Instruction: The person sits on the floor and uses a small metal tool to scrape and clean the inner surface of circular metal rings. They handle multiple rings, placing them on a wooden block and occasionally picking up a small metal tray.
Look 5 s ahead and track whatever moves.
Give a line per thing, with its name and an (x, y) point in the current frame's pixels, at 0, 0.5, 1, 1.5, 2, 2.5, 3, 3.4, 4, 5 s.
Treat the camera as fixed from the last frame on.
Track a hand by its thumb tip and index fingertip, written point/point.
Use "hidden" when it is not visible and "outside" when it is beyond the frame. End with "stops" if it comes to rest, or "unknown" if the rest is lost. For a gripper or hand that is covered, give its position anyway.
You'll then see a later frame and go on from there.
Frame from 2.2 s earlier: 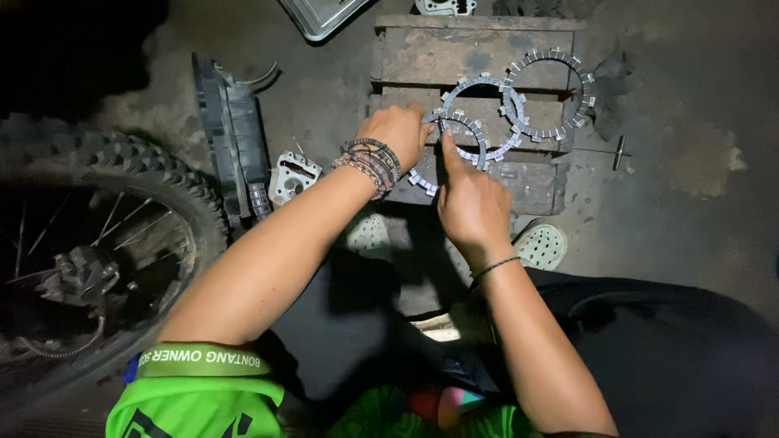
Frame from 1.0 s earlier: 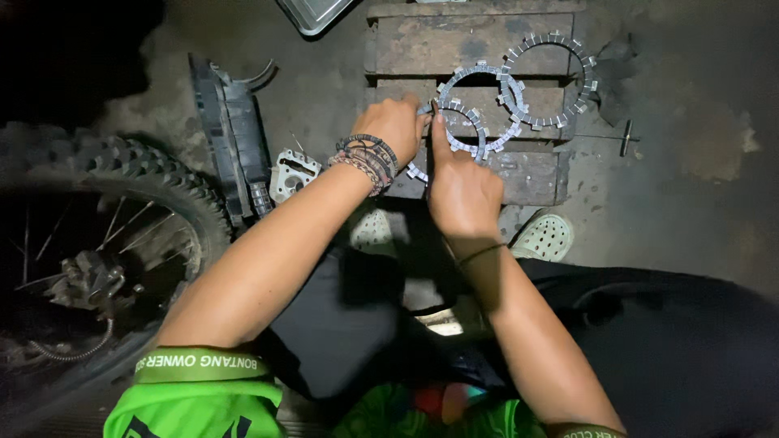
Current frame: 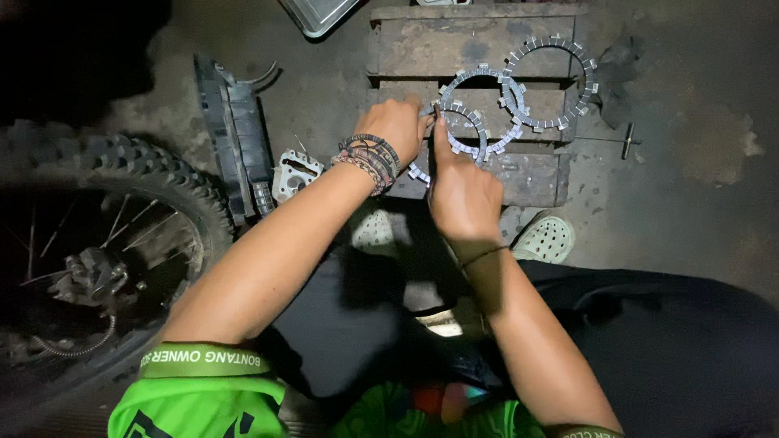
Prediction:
right hand: (446, 178)/(443, 123) (465, 172)/(454, 118) (456, 172)/(446, 120) (454, 176)/(447, 124) (450, 182)/(446, 127) (449, 177)/(445, 125) (448, 175)/(443, 123) (458, 187)/(448, 133) (460, 167)/(449, 121) (459, 170)/(445, 122)

